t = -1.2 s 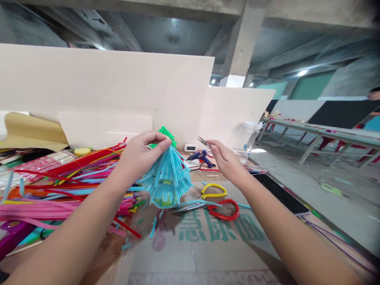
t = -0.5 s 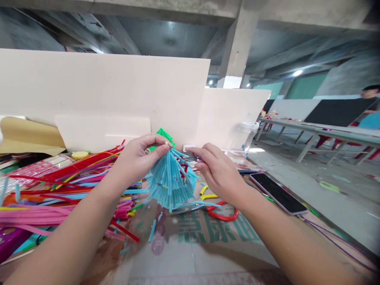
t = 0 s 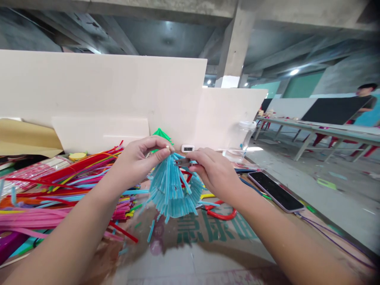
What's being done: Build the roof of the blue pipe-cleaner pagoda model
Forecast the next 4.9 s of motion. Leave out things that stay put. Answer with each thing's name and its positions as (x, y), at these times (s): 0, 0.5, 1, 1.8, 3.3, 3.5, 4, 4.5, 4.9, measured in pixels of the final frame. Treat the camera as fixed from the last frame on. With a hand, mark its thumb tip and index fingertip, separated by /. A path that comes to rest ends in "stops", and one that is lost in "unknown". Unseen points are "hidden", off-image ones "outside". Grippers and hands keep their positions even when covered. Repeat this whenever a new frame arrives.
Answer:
blue pipe-cleaner pagoda model: (173, 186) (176, 193) (164, 181) (158, 174) (181, 167) (180, 162) (173, 176) (177, 176) (178, 171)
blue-handled cutting pliers: (186, 162) (185, 168) (196, 154) (236, 172) stops
short light-blue pipe cleaner: (205, 203) (205, 203) (205, 203) (205, 203) (184, 216) (177, 210) (191, 199) (207, 181) (209, 180)
left hand: (172, 150)/(172, 154) (176, 155)/(177, 158) (160, 144)/(160, 148) (153, 142)/(157, 138) (182, 137)/(180, 139) (182, 134)/(179, 136) (179, 142)/(177, 144) stops
right hand: (190, 165)/(185, 158) (189, 171)/(185, 163) (196, 156)/(191, 149) (199, 181)/(194, 177) (187, 221)/(185, 217) (180, 216)/(179, 213) (189, 202)/(192, 200) (194, 170)/(198, 172) (193, 169)/(196, 172)

